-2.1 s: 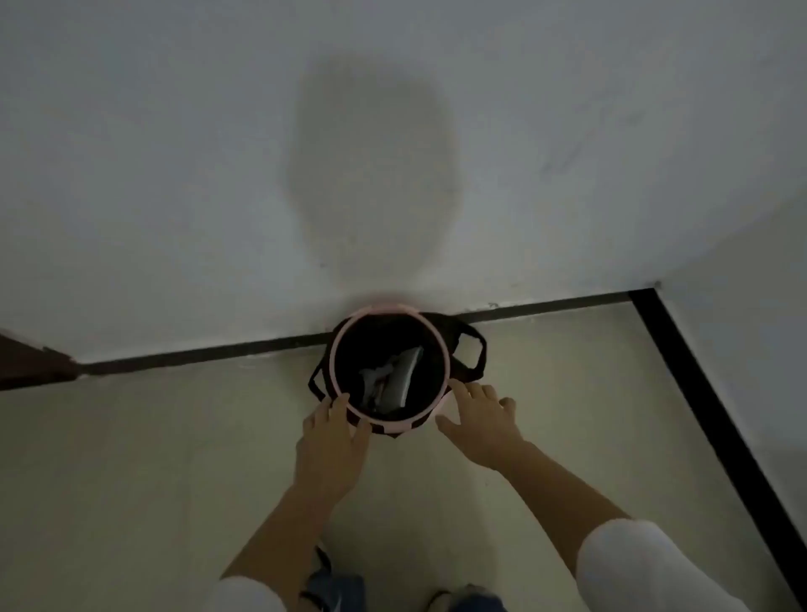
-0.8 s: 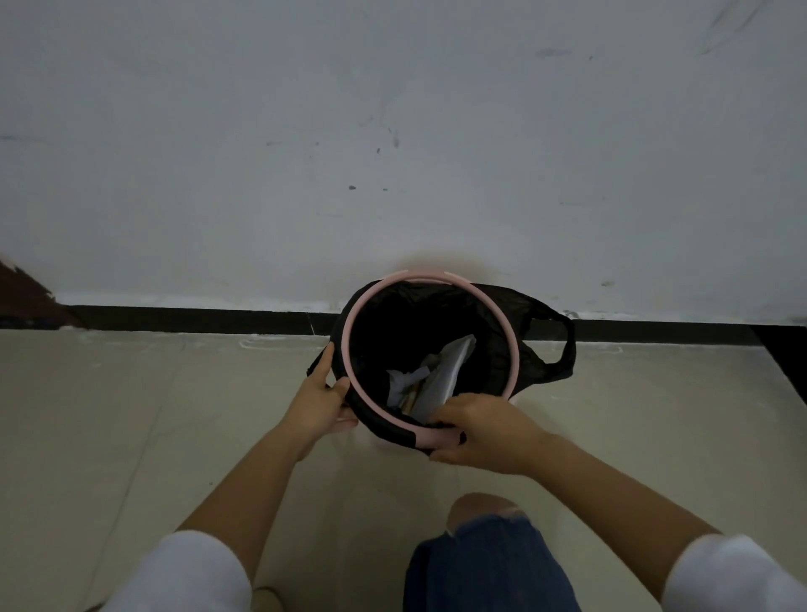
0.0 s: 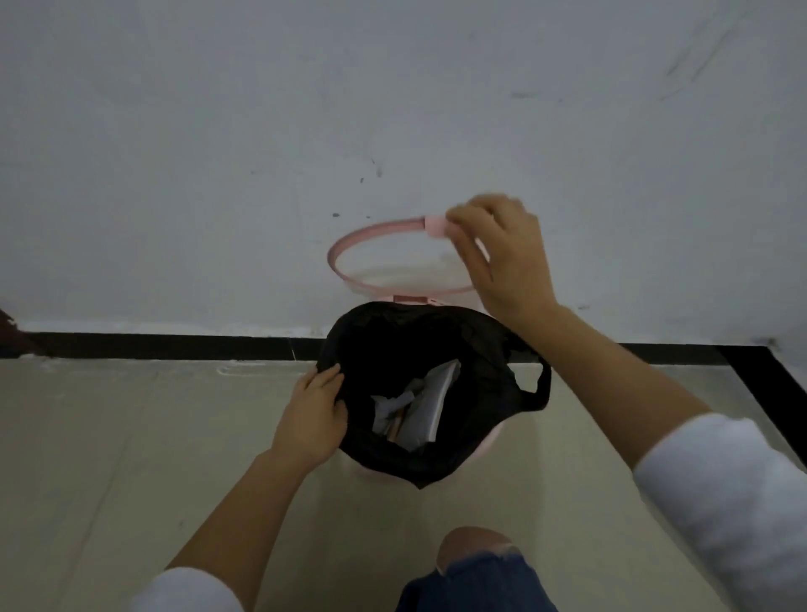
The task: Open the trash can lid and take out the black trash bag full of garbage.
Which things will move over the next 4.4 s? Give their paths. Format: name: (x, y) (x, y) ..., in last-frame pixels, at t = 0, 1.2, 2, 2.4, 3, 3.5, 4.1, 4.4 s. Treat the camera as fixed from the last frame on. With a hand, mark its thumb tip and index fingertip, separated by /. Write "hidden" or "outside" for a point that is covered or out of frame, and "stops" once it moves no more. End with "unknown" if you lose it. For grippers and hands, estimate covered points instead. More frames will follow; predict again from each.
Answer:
pink ring lid of the trash can: (410, 257) (415, 217) stops
black trash bag full of garbage: (419, 389) (416, 388) (412, 374) (409, 384) (420, 405) (412, 400) (406, 411) (407, 403)
left hand: (340, 396)/(344, 369) (334, 414)/(350, 430) (304, 324)/(301, 348) (371, 288)/(366, 287) (447, 348)/(430, 305) (424, 321)/(433, 351) (385, 360)/(407, 356) (391, 348)/(397, 338)
right hand: (455, 225)/(453, 218) (517, 387)/(517, 408) (523, 326)/(528, 330) (485, 301)/(471, 288) (435, 332)/(425, 323) (444, 314)/(441, 316) (404, 381)/(409, 370) (426, 335)/(406, 347)

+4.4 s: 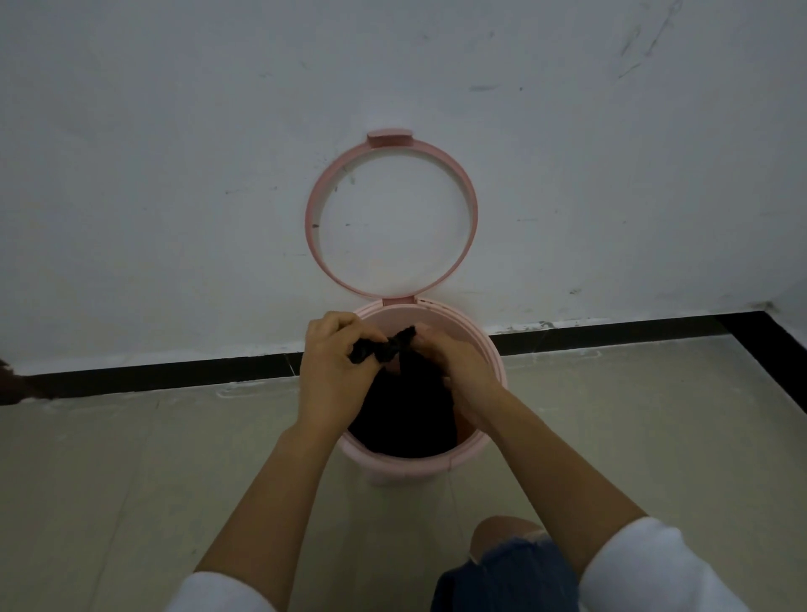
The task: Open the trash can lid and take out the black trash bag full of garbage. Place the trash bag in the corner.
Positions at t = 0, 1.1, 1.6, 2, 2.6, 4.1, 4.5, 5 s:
left hand: (379, 352)/(384, 341) (294, 351)/(300, 355) (320, 338)/(322, 333) (396, 322)/(401, 321) (355, 328)/(351, 322) unknown
right hand: (413, 335)/(394, 350) (527, 335)/(518, 332) (533, 312)/(525, 319) (423, 329)/(413, 332) (418, 321)/(417, 312) unknown

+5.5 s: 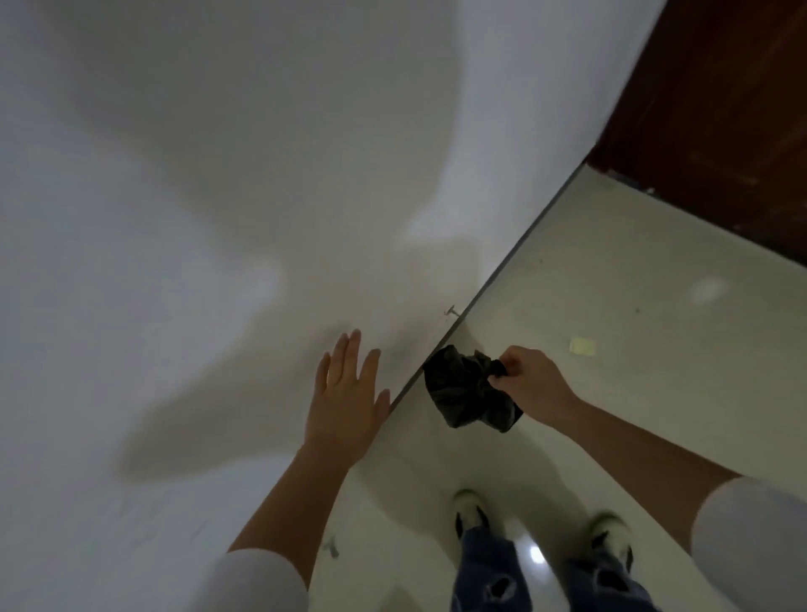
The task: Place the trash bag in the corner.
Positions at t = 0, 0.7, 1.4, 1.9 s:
black trash bag full of garbage: (467, 389) (427, 395) (441, 410) (441, 410)
left hand: (385, 397)/(373, 355) (372, 363)/(372, 325) (446, 407)/(440, 358) outside
right hand: (491, 377)/(501, 378) (429, 379)/(429, 387) (509, 420)/(514, 416) outside

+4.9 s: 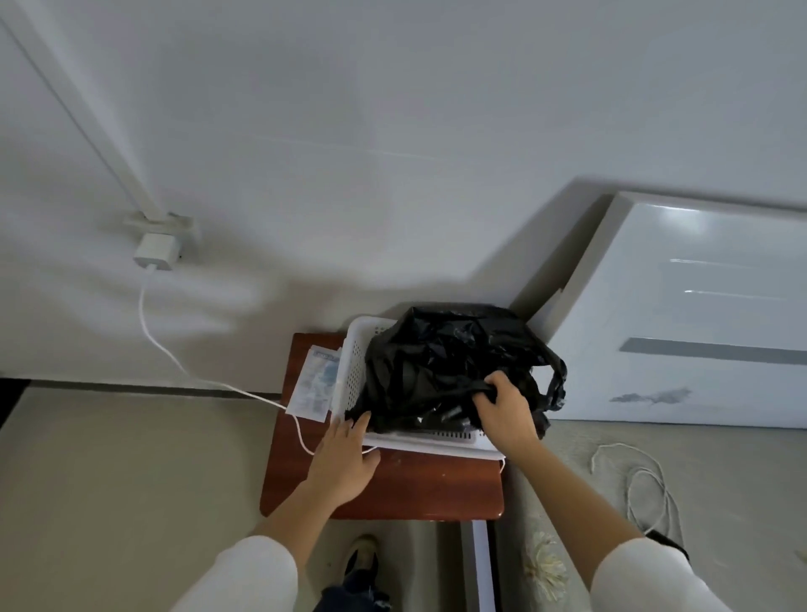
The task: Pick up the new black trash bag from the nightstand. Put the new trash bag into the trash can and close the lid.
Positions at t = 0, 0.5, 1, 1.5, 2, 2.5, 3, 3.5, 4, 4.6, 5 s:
empty black trash bag: (454, 368) (457, 469) outside hidden hidden outside outside outside outside outside outside
left hand: (379, 445)/(367, 405) (329, 505)/(326, 510) outside unknown
right hand: (477, 391)/(477, 392) (539, 413)/(514, 442) outside unknown

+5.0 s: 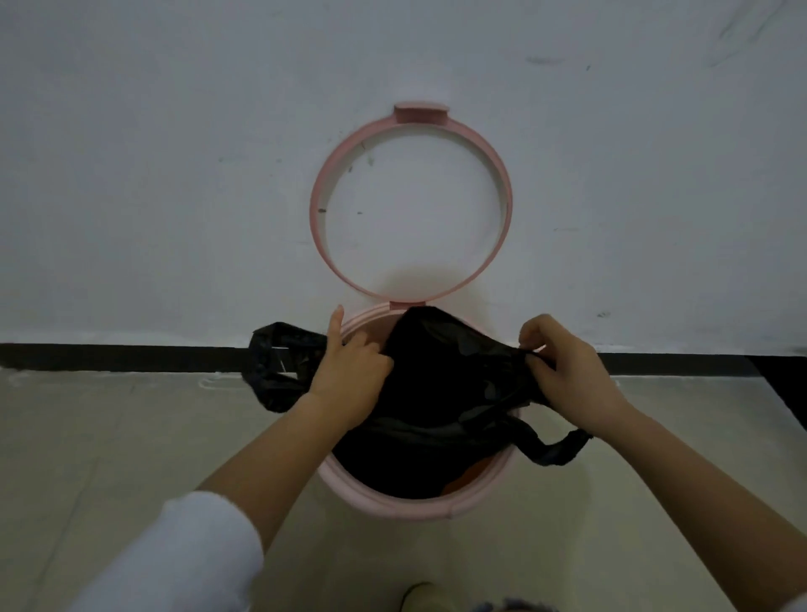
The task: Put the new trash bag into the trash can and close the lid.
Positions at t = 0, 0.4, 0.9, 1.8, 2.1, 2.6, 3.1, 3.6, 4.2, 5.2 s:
pink ring lid of the trash can: (411, 207) (411, 207) (411, 207) (411, 207) (411, 207) (411, 207) (411, 207) (411, 207) (411, 207) (416, 251)
empty black trash bag: (429, 401) (403, 385) (399, 383) (415, 392) (413, 418) (412, 413) (413, 417) (415, 415) (417, 414) (419, 410)
left hand: (372, 370)/(385, 364) (350, 316)/(347, 312) (340, 300)/(351, 329) (361, 465)/(356, 461) (336, 543)/(341, 538) (292, 374)/(299, 375) (322, 332)/(335, 357) (323, 333)/(334, 357) (340, 343)/(339, 370) (338, 340)/(336, 371)
right hand: (534, 358)/(520, 352) (485, 329)/(511, 318) (484, 324)/(481, 336) (529, 441)/(537, 444) (517, 486)/(518, 481) (537, 349)/(524, 346) (498, 364)/(493, 372) (459, 384)/(476, 307) (459, 378)/(437, 319) (511, 244)/(521, 232)

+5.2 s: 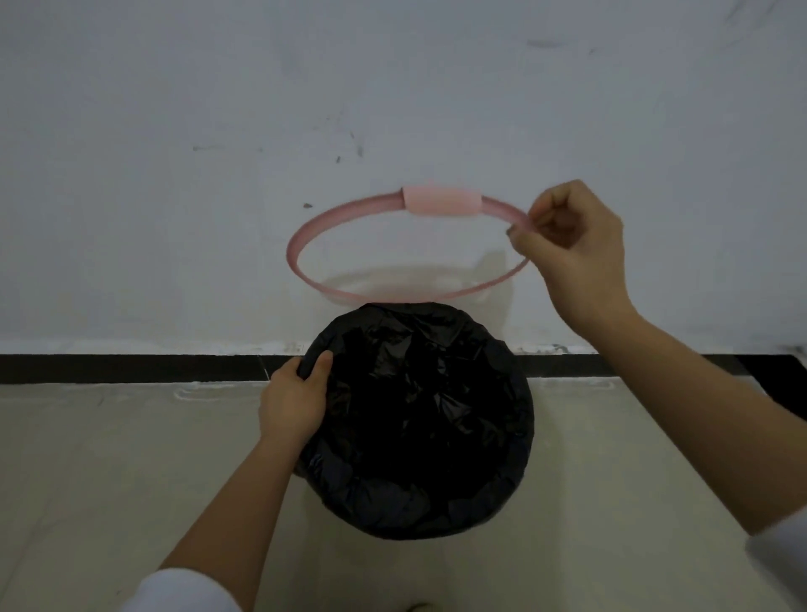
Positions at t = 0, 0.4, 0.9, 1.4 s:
pink ring lid of the trash can: (411, 247) (415, 402) (415, 414) (415, 410)
left hand: (326, 345)/(324, 379) (317, 356)/(326, 382) (313, 358)/(327, 369) (313, 369)/(303, 347)
right hand: (515, 238)/(527, 223) (529, 458)/(501, 451) (431, 551)/(429, 507) (430, 537)/(427, 491)

